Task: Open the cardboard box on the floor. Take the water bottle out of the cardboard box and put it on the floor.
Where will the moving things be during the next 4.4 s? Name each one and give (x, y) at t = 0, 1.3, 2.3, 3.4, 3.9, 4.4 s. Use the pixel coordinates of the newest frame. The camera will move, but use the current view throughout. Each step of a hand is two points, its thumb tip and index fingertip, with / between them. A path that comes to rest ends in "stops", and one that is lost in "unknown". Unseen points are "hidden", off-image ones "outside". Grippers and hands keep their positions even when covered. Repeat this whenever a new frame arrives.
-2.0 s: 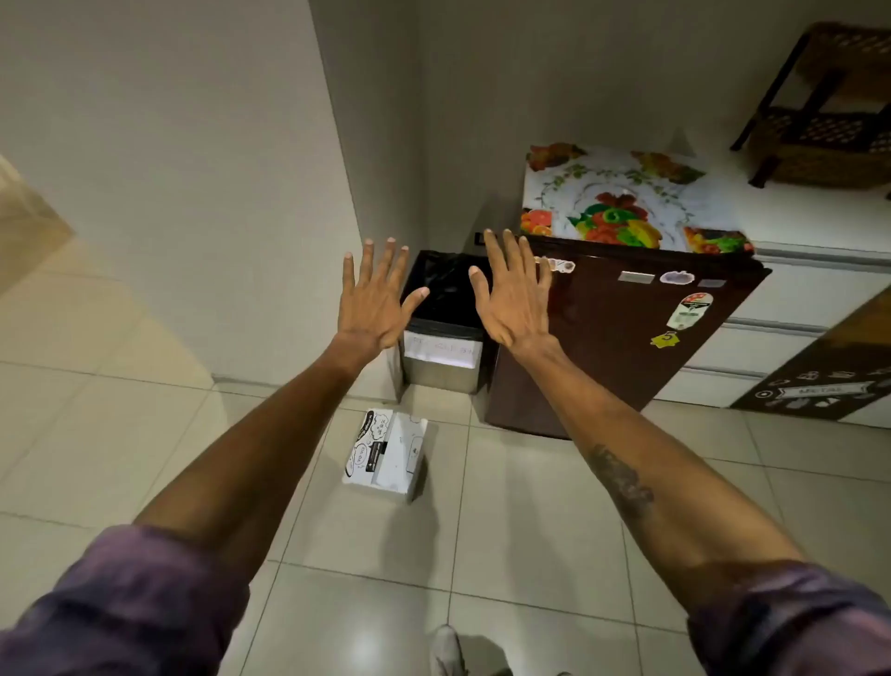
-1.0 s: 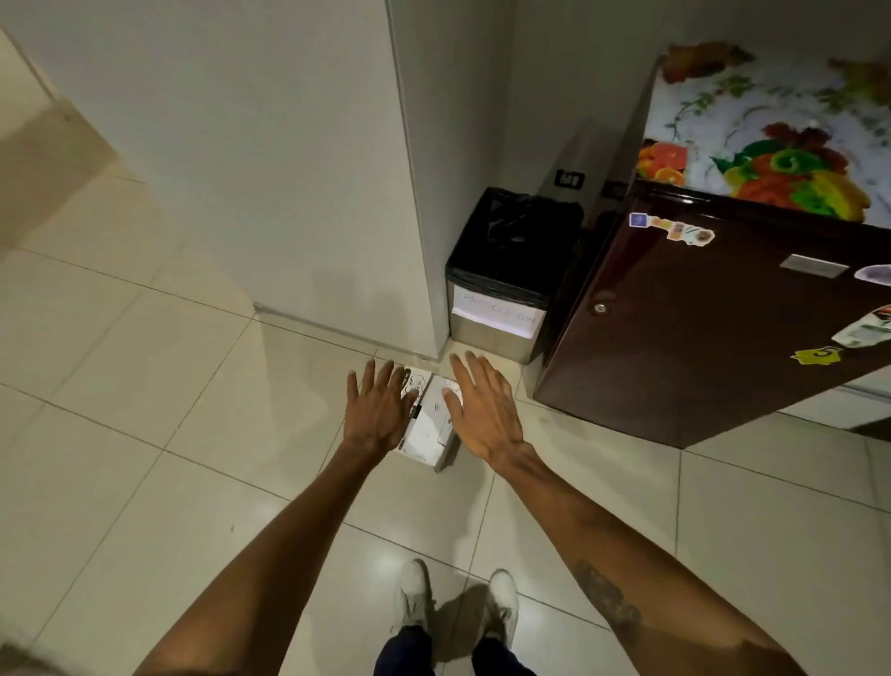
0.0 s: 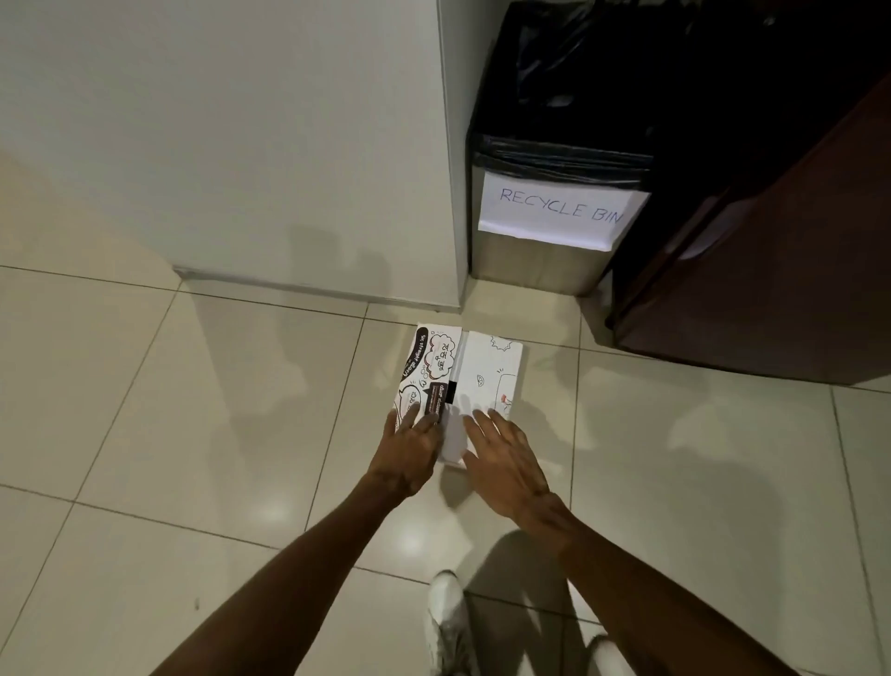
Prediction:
cardboard box: (457, 390) (455, 418) (463, 436) (462, 453) stops
small water bottle with teal cap: hidden hidden (470, 437) (470, 437) (473, 426) (545, 396)
left hand: (430, 446)/(437, 418) (404, 378)/(391, 381) (436, 473)/(432, 464) (479, 425)/(461, 415) (479, 417)/(462, 412) (470, 402)/(462, 380)
right hand: (467, 450)/(468, 413) (503, 403)/(502, 396) (496, 383)/(499, 343) (494, 409)/(489, 388) (465, 434)/(471, 397) (528, 389)/(556, 369)

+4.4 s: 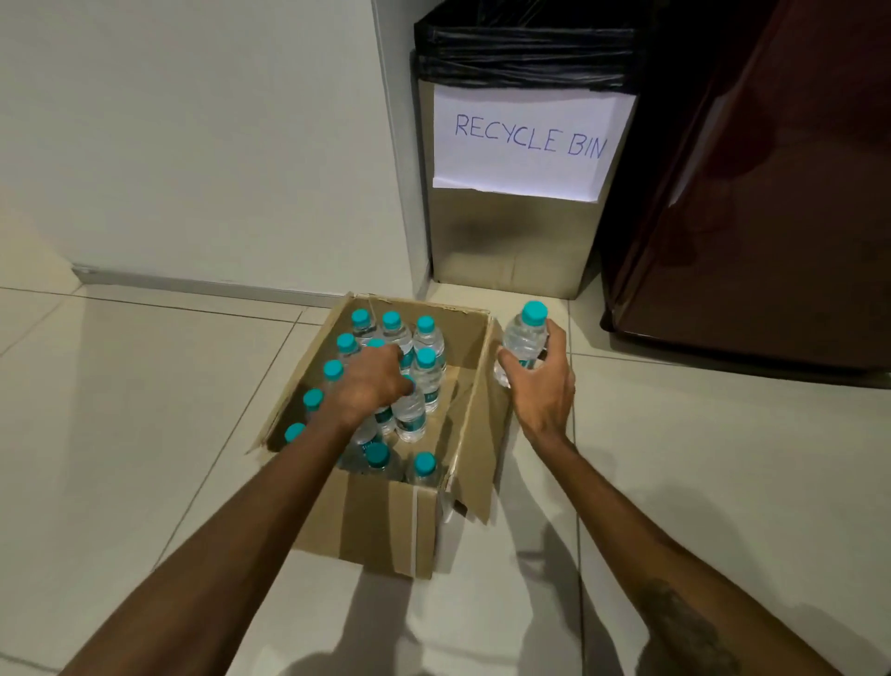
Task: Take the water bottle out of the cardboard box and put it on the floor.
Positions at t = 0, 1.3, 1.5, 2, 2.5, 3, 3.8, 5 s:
small water bottle with teal cap: (522, 343) (493, 376) stops
small water bottle with teal cap: (408, 411) (401, 408) (400, 372) (517, 336) (487, 410) stops
small water bottle with teal cap: (427, 379) (427, 379) (427, 379) (427, 379) (420, 381) (431, 336) (540, 383) hidden
small water bottle with teal cap: (429, 339) (429, 339) (429, 339) (429, 339) (429, 339) (428, 342) (428, 346) (524, 308)
left hand: (413, 381)/(404, 355) (409, 408)/(394, 376) (414, 368)/(394, 329) (492, 306)/(479, 287) (431, 388)/(419, 352) (447, 336)/(421, 299) (429, 335)/(413, 305) (458, 275)/(439, 267)
right hand: (497, 348)/(538, 320) (475, 389)/(501, 359) (503, 360)/(522, 331) (487, 348)/(525, 314) (466, 412)/(493, 381) (454, 357)/(488, 303) (522, 390)/(547, 367) (502, 331)/(539, 307)

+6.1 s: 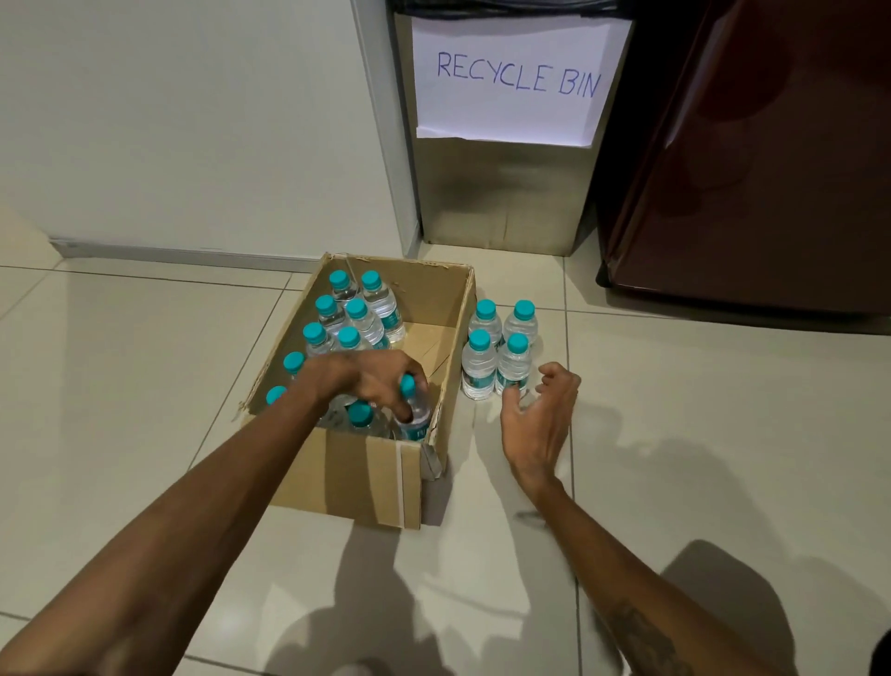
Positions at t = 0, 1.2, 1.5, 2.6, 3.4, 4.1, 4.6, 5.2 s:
small water bottle with teal cap: (414, 406) (484, 400) (475, 396) stops
small water bottle with teal cap: (363, 420) (360, 420) (381, 411) (532, 352) (511, 386) stops
small water bottle with teal cap: (340, 384) (340, 384) (340, 384) (340, 384) (352, 386) (501, 366) (467, 428) (465, 431)
small water bottle with teal cap: (354, 344) (354, 344) (354, 344) (354, 344) (354, 344) (354, 344) (363, 364) (369, 364)
left hand: (411, 414)/(426, 389) (378, 436)/(370, 414) (388, 409)/(378, 394) (357, 368)/(341, 345) (361, 373)/(345, 347) (389, 320)/(379, 281) (374, 353)/(353, 329) (382, 363)/(363, 335)
right hand: (502, 385)/(536, 363) (463, 408)/(496, 373) (460, 405)/(500, 362) (503, 358)/(551, 328) (505, 373)/(540, 344) (469, 377)/(514, 339) (449, 444)/(477, 398) (473, 388)/(497, 360)

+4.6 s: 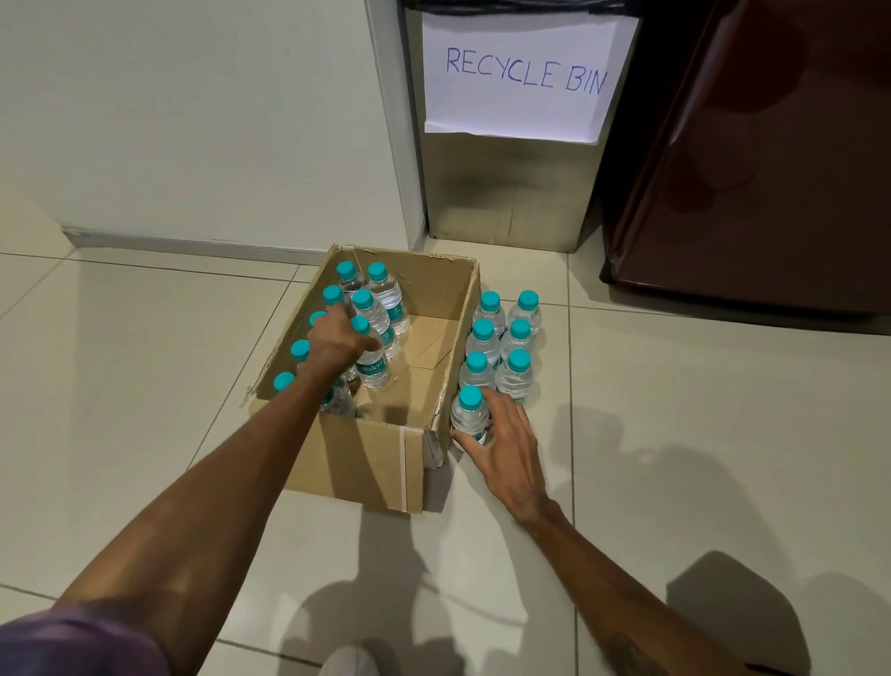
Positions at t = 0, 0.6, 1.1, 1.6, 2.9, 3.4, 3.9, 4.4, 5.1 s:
small water bottle with teal cap: (369, 351) (373, 352) (462, 286) (529, 390) (505, 413) stops
small water bottle with teal cap: (373, 316) (373, 316) (373, 316) (378, 326) (509, 233) (575, 325) (547, 334) stops
small water bottle with teal cap: (387, 297) (387, 297) (387, 297) (387, 297) (387, 297) (396, 294) (391, 290) (397, 294) (534, 260)
left hand: (380, 342)/(359, 318) (387, 351)/(369, 324) (459, 291)/(459, 261) (386, 317)/(359, 286) (520, 248)/(495, 161) (399, 274)/(367, 249) (398, 302)/(371, 272) (411, 292)/(381, 265) (533, 282)/(527, 226)
right hand: (451, 431)/(480, 387) (476, 375)/(500, 348) (436, 316)/(474, 280) (498, 405)/(532, 375) (475, 279)/(520, 230) (551, 338)/(585, 319) (521, 347)/(546, 328) (577, 334)/(600, 310) (502, 296)/(547, 250)

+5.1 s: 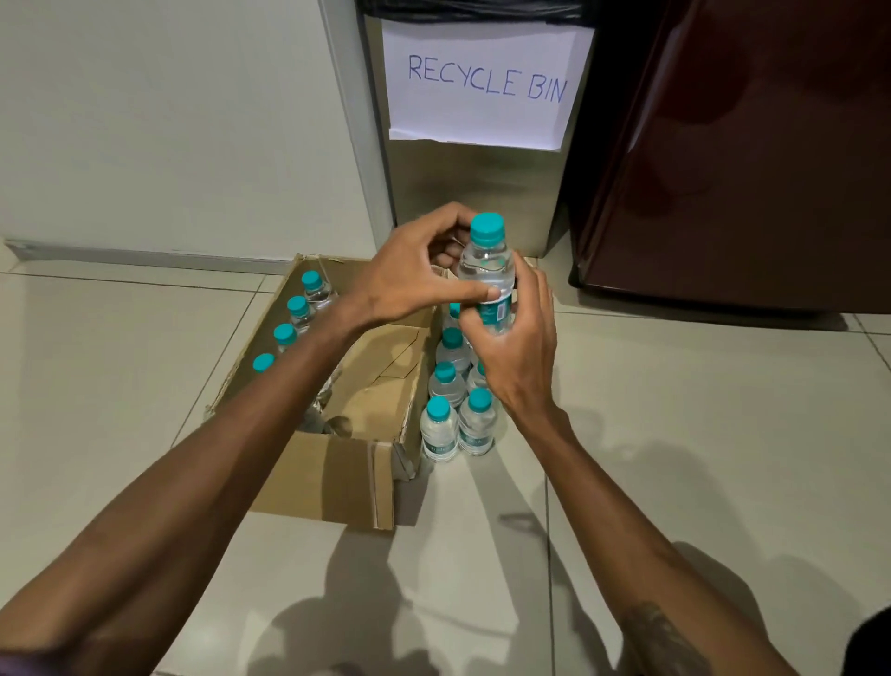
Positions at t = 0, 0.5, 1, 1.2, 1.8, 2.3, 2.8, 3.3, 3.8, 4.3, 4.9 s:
small water bottle with teal cap: (487, 272) (541, 370) (518, 393) (514, 402) stops
small water bottle with teal cap: (288, 342) (288, 342) (304, 368) (304, 366) (320, 344) (402, 263) (490, 284) (441, 435) (429, 473) stops
small water bottle with teal cap: (312, 421) (312, 421) (312, 421) (312, 421) (312, 421) (312, 421) (312, 421) (290, 419) (306, 413) (388, 334) (541, 389)
left hand: (495, 290)/(488, 234) (341, 298)/(319, 284) (302, 326)/(283, 322) (306, 343)/(280, 330) (335, 330)/(302, 311) (428, 260)/(388, 228) (343, 377)/(319, 352) (319, 428)/(305, 408) (325, 419)/(314, 395) (410, 326)/(414, 292) (295, 385)/(284, 351)
right hand: (466, 305)/(510, 258) (510, 376)/(550, 348) (500, 400)/(529, 368) (524, 385)/(555, 352) (474, 329)/(490, 295) (386, 291)/(430, 235) (469, 267)/(507, 246) (413, 440)/(445, 394) (408, 491)/(434, 435) (381, 345)/(432, 281) (509, 392)/(558, 370)

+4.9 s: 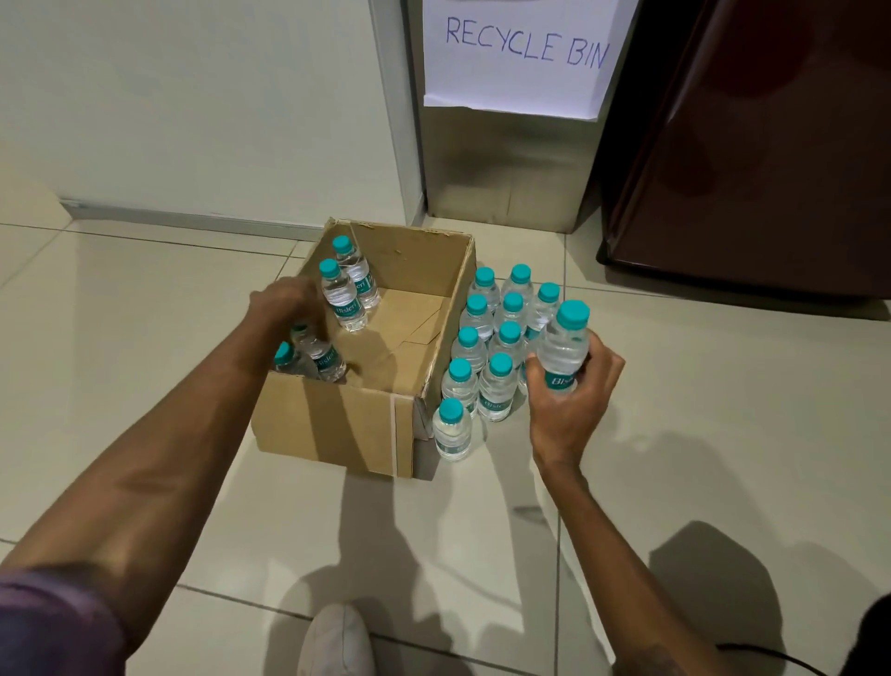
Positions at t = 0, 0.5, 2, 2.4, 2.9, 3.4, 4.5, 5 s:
small water bottle with teal cap: (562, 348) (535, 398) (534, 388) stops
small water bottle with teal cap: (317, 351) (328, 352) (495, 406) (485, 413) stops
small water bottle with teal cap: (341, 295) (341, 295) (351, 303) (352, 303) (376, 279) (506, 215) (601, 296) (572, 338)
small water bottle with teal cap: (290, 361) (290, 361) (290, 361) (290, 361) (290, 361) (290, 361) (307, 368) (367, 307)
left hand: (326, 340)/(317, 309) (328, 341)/(315, 328) (358, 295)/(345, 266) (351, 304)/(337, 271) (386, 281)/(371, 242) (504, 234)/(522, 143) (319, 375)/(316, 360) (378, 308)/(365, 281)
right hand: (530, 355)/(580, 336) (514, 403)/(560, 382) (468, 416)/(506, 385) (468, 431)/(502, 401) (496, 366)/(524, 343) (479, 237)/(534, 185) (582, 284)/(629, 273) (564, 318)/(590, 318)

